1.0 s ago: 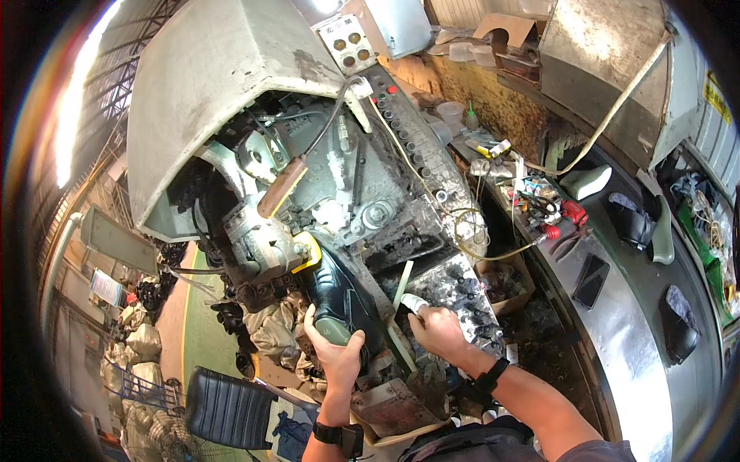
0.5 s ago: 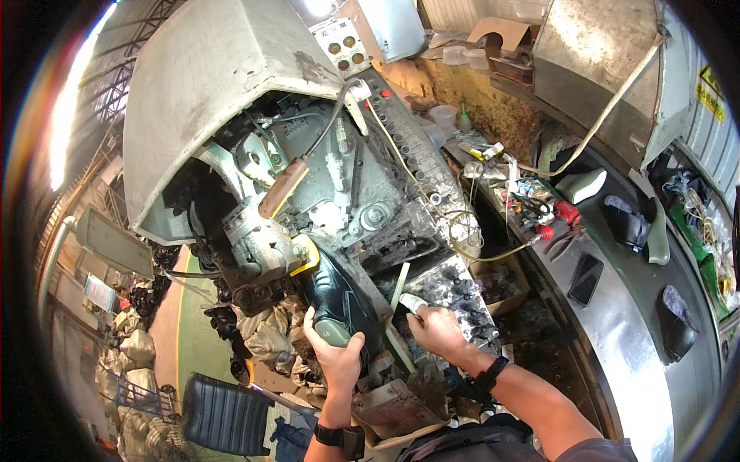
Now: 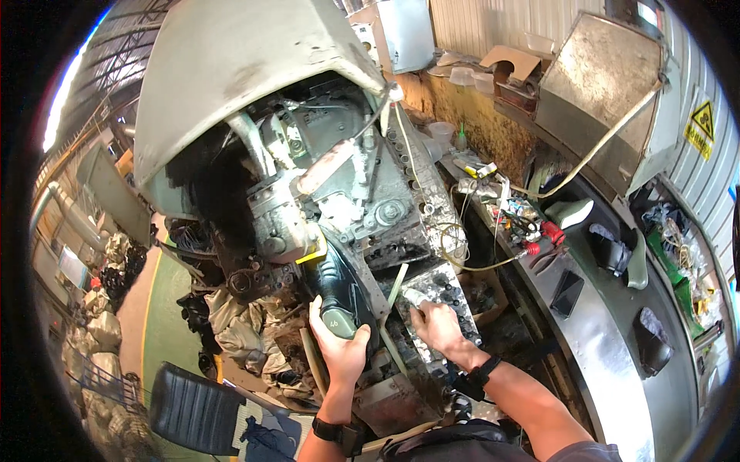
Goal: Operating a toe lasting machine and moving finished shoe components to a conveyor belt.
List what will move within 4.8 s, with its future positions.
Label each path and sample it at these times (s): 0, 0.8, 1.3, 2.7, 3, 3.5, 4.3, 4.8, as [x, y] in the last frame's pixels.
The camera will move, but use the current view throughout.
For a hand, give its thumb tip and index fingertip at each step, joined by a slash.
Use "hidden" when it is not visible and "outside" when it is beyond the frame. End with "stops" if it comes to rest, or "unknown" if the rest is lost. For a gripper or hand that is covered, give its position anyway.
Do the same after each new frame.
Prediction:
black leather shoe on a last: [339, 290] [347, 293] [437, 383] hidden hidden hidden hidden hidden
black fleece-lined shoe upper: [652, 341] [652, 341] [652, 341] [663, 353] [671, 372] [628, 417] [660, 403] [631, 382]
green shoe last: [637, 262] [637, 262] [637, 262] [637, 262] [637, 262] [644, 280] [637, 374] [622, 395]
left hand: [365, 328]/[319, 299] [312, 327]/[313, 316] [346, 391]/[372, 339] [558, 356]/[559, 345] [601, 338]/[605, 328] [647, 312]/[638, 284] [597, 425]/[602, 425] [634, 356]/[627, 357]
right hand: [413, 312]/[420, 314] [343, 346]/[363, 303] [482, 389]/[458, 386] [658, 379]/[653, 384] [654, 406]/[653, 408] outside [627, 460]/[625, 451] [579, 427]/[608, 420]

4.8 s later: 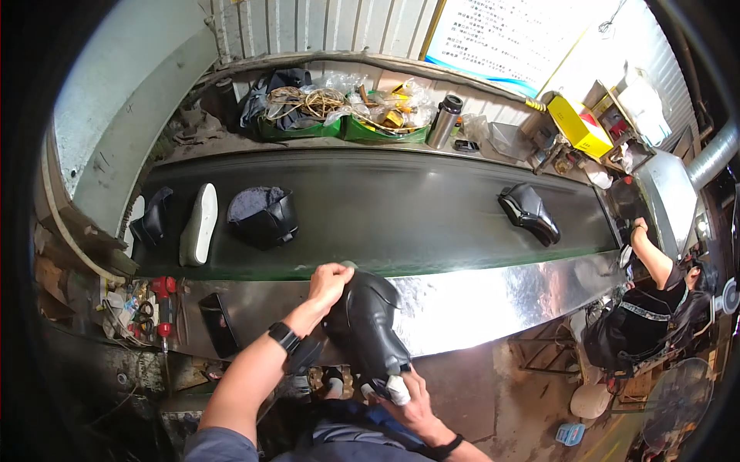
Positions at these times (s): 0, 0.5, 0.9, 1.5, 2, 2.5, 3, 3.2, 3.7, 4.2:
black fleece-lined shoe upper: [368, 325] [371, 341] [371, 336] [315, 405] hidden hidden hidden hidden hidden hidden
green shoe last: [377, 337] [389, 364] [397, 382] [393, 426] outside outside outside outside outside outside
left hand: [352, 270]/[348, 276] [332, 285]/[327, 290] [357, 300]/[331, 294] [276, 336]/[266, 338] unknown
right hand: [380, 398]/[395, 375] [388, 401]/[405, 355] [395, 403]/[406, 362] [356, 352]/[358, 335] outside outside outside outside outside outside

